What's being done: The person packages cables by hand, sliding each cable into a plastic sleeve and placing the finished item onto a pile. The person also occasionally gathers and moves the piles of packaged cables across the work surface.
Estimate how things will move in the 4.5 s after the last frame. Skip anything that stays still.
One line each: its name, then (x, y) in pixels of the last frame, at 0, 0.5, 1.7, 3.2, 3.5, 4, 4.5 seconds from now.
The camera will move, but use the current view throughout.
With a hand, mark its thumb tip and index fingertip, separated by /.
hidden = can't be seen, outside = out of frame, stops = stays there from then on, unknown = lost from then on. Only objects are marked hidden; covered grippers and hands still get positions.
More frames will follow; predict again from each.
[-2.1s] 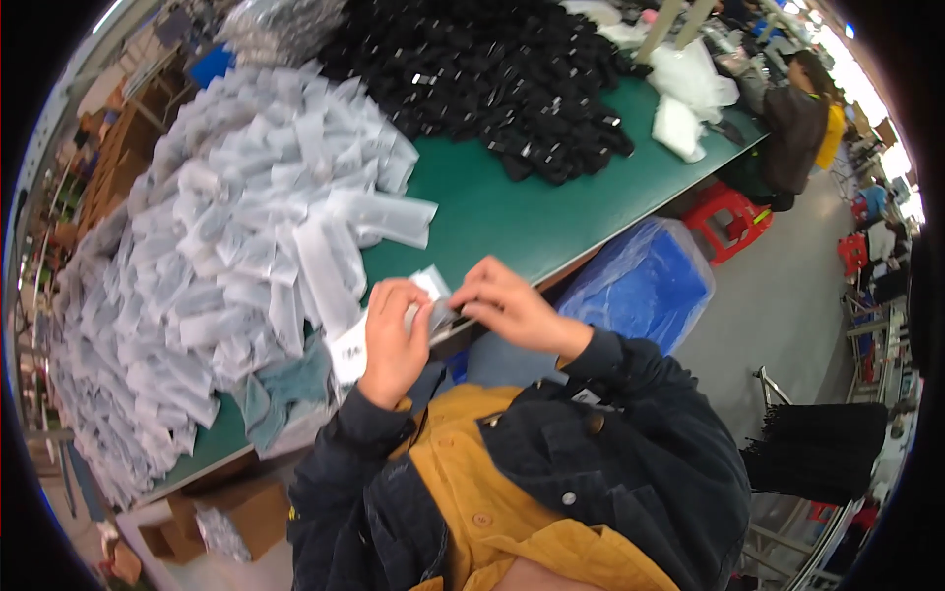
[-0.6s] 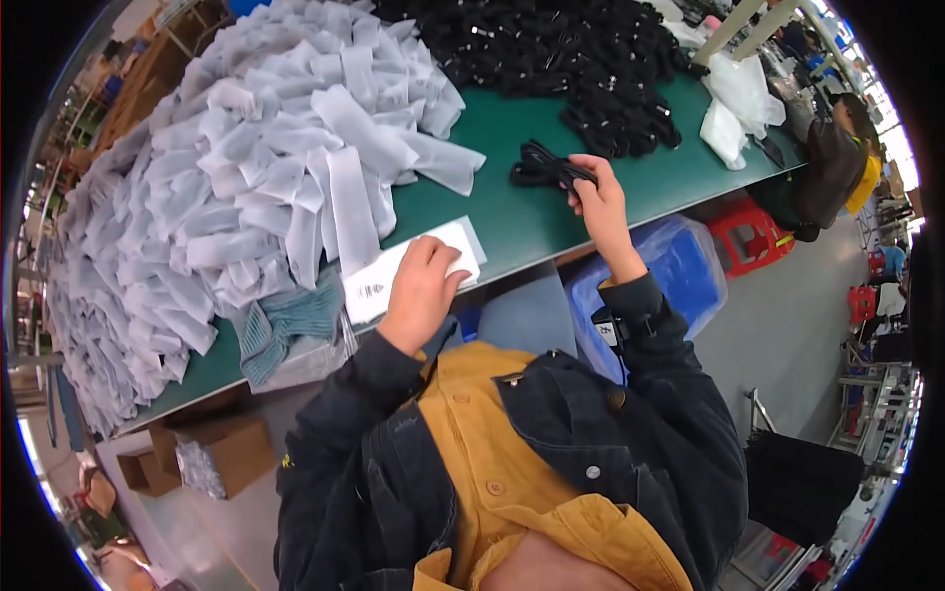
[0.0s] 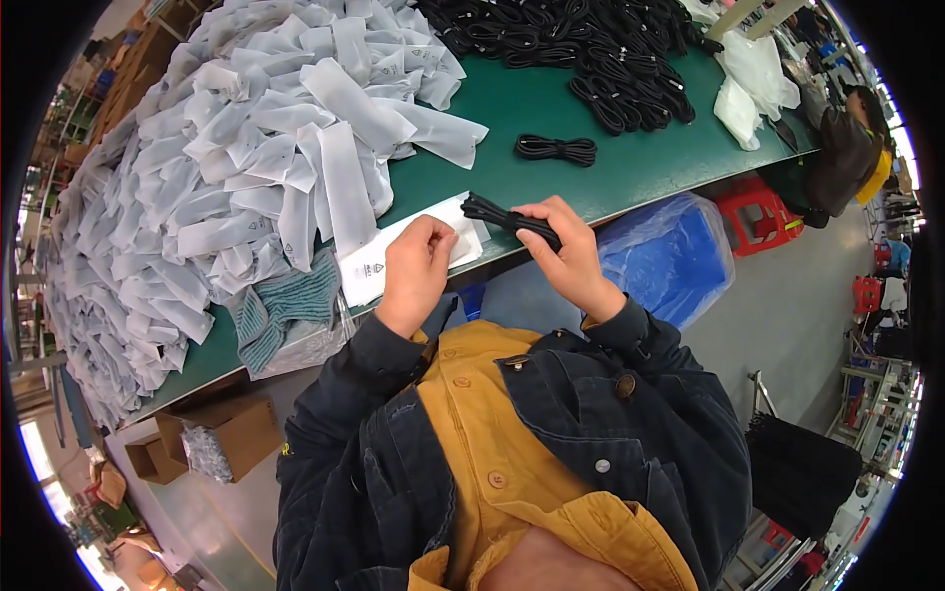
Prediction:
coiled black cable: (509, 222) (503, 239) (413, 194) hidden hidden hidden hidden
frosted plastic sleeve: (409, 250) (408, 250) (406, 184) (306, 142) stops
coiled black cable: (555, 149) (555, 149) (555, 149) (500, 252) (505, 246) (494, 249) (497, 154)
frosted plastic sleeve: hidden hidden (422, 249) (410, 252) (474, 262) (460, 249) (463, 213)
left hand: (452, 241)/(444, 239) (444, 247)/(442, 243) (347, 135)/(358, 131) (449, 251)/(448, 244) (464, 265)/(472, 259) (459, 228)/(455, 225) (459, 169)/(466, 164)
right hand: (523, 233)/(520, 212) (518, 249)/(512, 226) (491, 191)/(489, 158) (520, 267)/(505, 241) (506, 256)/(502, 244) (502, 264)/(500, 241) (493, 180)/(505, 154)

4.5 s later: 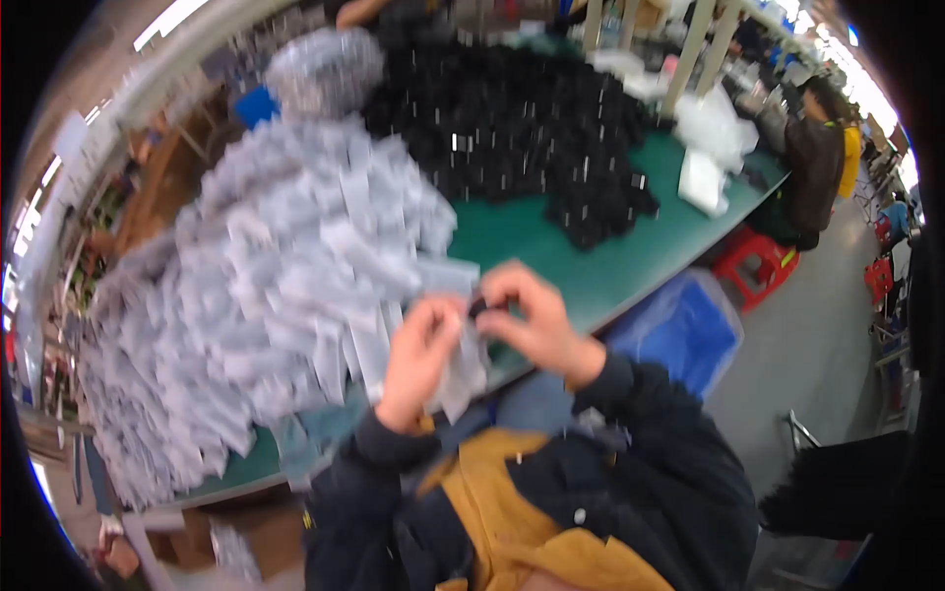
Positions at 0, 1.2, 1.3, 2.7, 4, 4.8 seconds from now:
frosted plastic sleeve: (461, 355) (342, 245) stops
coiled black cable: hidden hidden hidden (530, 263) (471, 346) hidden
frosted plastic sleeve: hidden (438, 375) (438, 375) (424, 388) (445, 367) (388, 323)
left hand: (453, 319)/(459, 313) (448, 409)/(437, 354) (447, 408)/(437, 353) (460, 372)/(453, 373) (450, 347)/(445, 346) (461, 366)/(454, 363)
right hand: (481, 325)/(486, 303) (578, 292)/(570, 287) (580, 292)/(572, 287) (538, 270)/(541, 261) (490, 360)/(477, 338) (544, 279)/(543, 260)

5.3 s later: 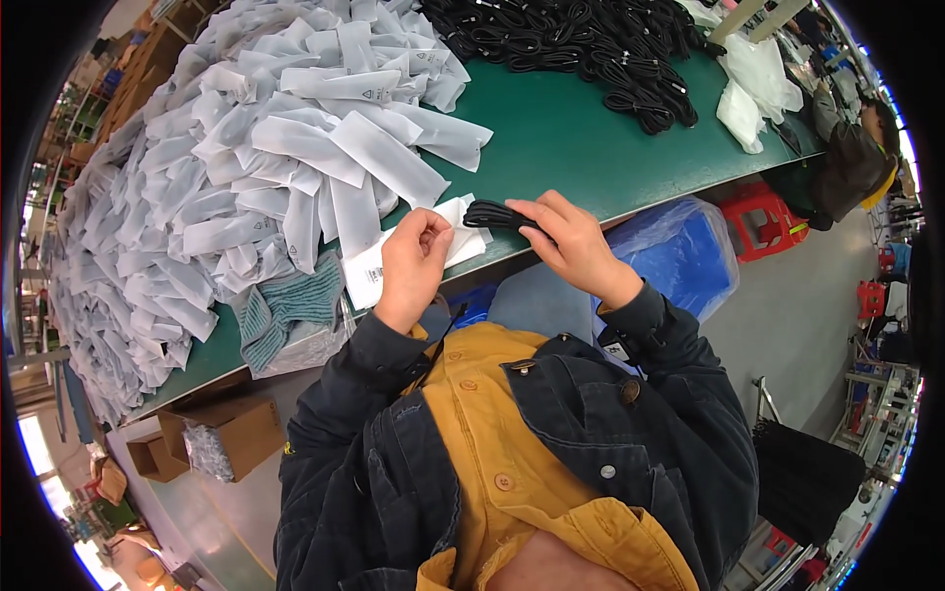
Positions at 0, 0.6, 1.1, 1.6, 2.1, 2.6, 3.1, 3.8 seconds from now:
frosted plastic sleeve: (388, 158) (388, 158) (388, 158) (388, 158) (277, 140) (272, 103) (268, 96) (286, 79)
coiled black cable: (505, 217) (501, 217) (422, 146) hidden hidden hidden hidden hidden
frosted plastic sleeve: (413, 251) (457, 263) (408, 137) (377, 152) (376, 139) hidden hidden hidden
bunch of sleeved cables: hidden hidden (359, 138) (344, 163) (345, 146) (345, 125) (345, 118) (361, 102)
left hand: (449, 233)/(444, 233) (460, 226)/(457, 223) (340, 115)/(352, 108) (326, 214)/(277, 202) (328, 160)/(277, 166) (334, 120)/(288, 136) (340, 116)/(295, 126) unknown
right hand: (529, 230)/(514, 203) (499, 225)/(485, 200) (431, 118)/(425, 66) (393, 185)/(367, 94) (378, 183)/(374, 87) (369, 160)/(374, 80) (353, 165)/(359, 81) (385, 153)/(365, 70)

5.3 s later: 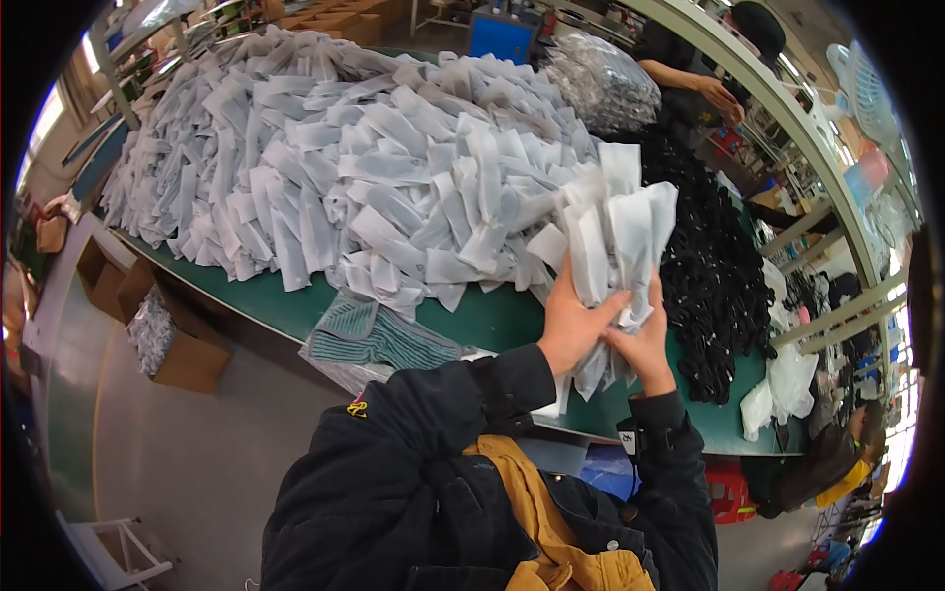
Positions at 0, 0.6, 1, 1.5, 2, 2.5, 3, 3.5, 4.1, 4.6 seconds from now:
bunch of sleeved cables: (610, 251) (401, 58) (389, 101) hidden hidden hidden hidden hidden hidden hidden
teal knit glove: (378, 335) (378, 335) (378, 335) (378, 335) (378, 335) (378, 335) (378, 335) (391, 341) (409, 354) (409, 354)
coiled black cable: hidden hidden hidden hidden hidden hidden hidden (653, 344) (615, 360) (594, 374)
left hand: (623, 297)/(591, 248) (419, 81)/(397, 65) (365, 127)/(328, 103) (323, 130)/(293, 109) (456, 280)/(509, 247) (488, 318)/(538, 272) (435, 364)/(460, 337) (367, 341)/(375, 326) (541, 388)/(543, 380) (538, 384)/(537, 378)
right hand: (595, 330)/(638, 255) (415, 122)/(441, 46) (380, 135)/(400, 88) (658, 264)/(666, 254) (515, 280)/(549, 227) (622, 275)/(639, 262) (633, 324)/(647, 320) (668, 313)/(678, 306) (619, 369)/(621, 360) (597, 383)/(603, 370)

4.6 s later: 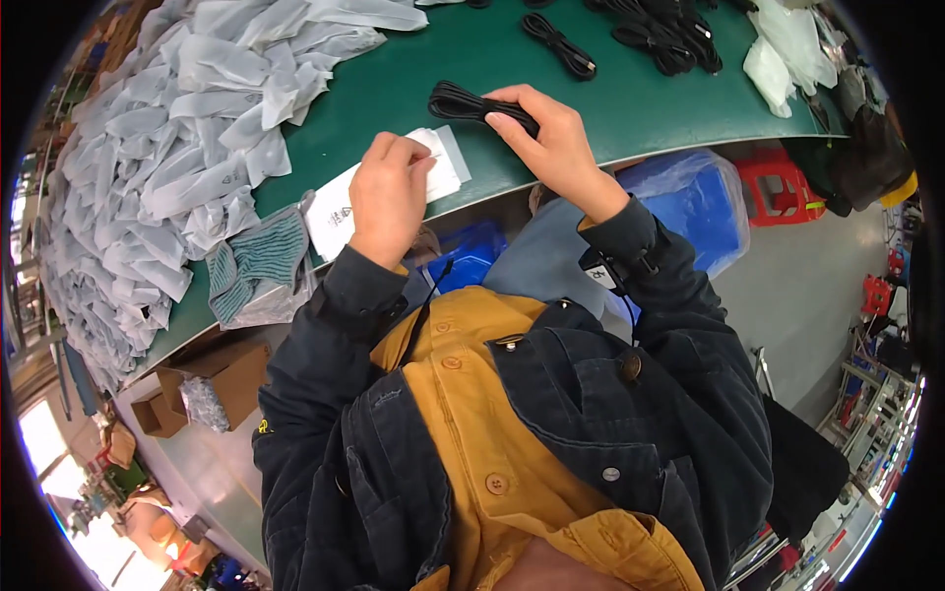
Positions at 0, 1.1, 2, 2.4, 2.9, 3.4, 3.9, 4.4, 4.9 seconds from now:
coiled black cable: (481, 108) (502, 130) (437, 131) (337, 85) (231, 39) hidden hidden hidden hidden
frosted plastic sleeve: (381, 192) (391, 154) (399, 147) (326, 74) (223, 40) (222, 34) hidden hidden hidden
coiled black cable: (560, 46) (560, 46) (560, 46) (560, 46) (560, 46) hidden hidden hidden (539, 99)
left hand: (431, 164)/(422, 159) (390, 146)/(384, 144) (393, 134)/(387, 127) (278, 46)/(288, 51) (171, 60)/(186, 56) (188, 60)/(168, 49) (293, 98)/(292, 32) (302, 84)/(273, 41) (435, 179)/(421, 161)
right hand: (492, 115)/(492, 95) (505, 141)/(503, 118) (439, 147)/(425, 127) (398, 81)/(387, 60) (303, 85)/(297, 77) (276, 1)/outside outside (516, 31)/outside (546, 116)/(552, 88)

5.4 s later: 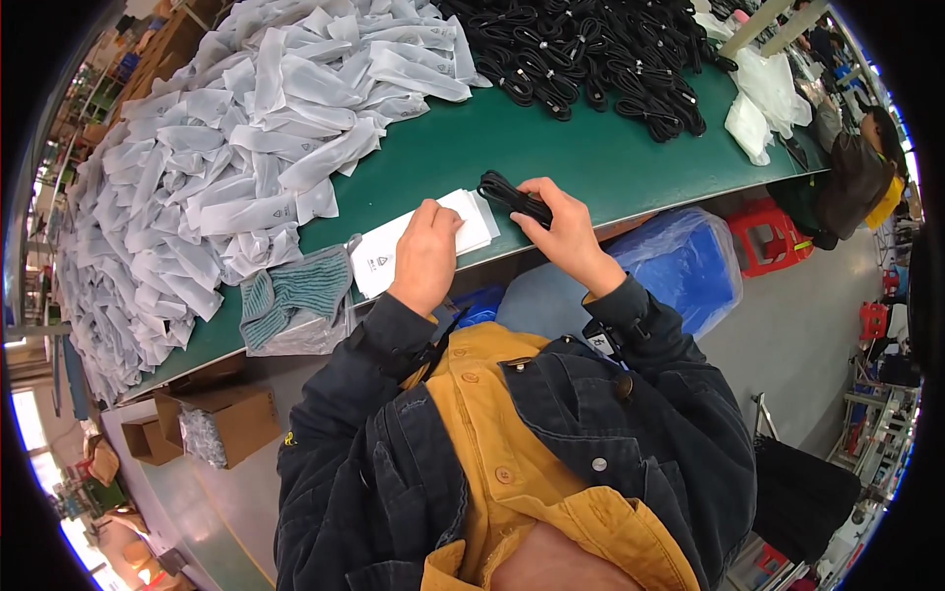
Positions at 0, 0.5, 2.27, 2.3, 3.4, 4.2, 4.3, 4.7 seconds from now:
coiled black cable: (515, 199) (506, 221) hidden hidden hidden hidden hidden hidden
frosted plastic sleeve: (421, 242) (419, 240) (335, 154) (335, 154) (335, 154) (335, 154) (335, 154) hidden
coiled black cable: hidden hidden (553, 143) (550, 146) (516, 229) (455, 154) (458, 151) hidden
frosted plastic sleeve: hidden hidden (422, 241) (422, 241) (424, 241) (434, 218) (437, 214) (323, 113)
left hand: (459, 226)/(453, 223) (452, 224)/(448, 219) (463, 225)/(457, 219) (462, 225)/(456, 220) (471, 232)/(466, 227) (432, 128)/(437, 135) (435, 130)/(437, 136) (300, 82)/(290, 68)
right hand: (518, 215)/(523, 188) (519, 234)/(515, 207) (572, 157)/(573, 136) (569, 162)/(570, 143) (523, 243)/(511, 220) (473, 179)/(463, 160) (478, 170)/(469, 156) (460, 101)/(446, 90)

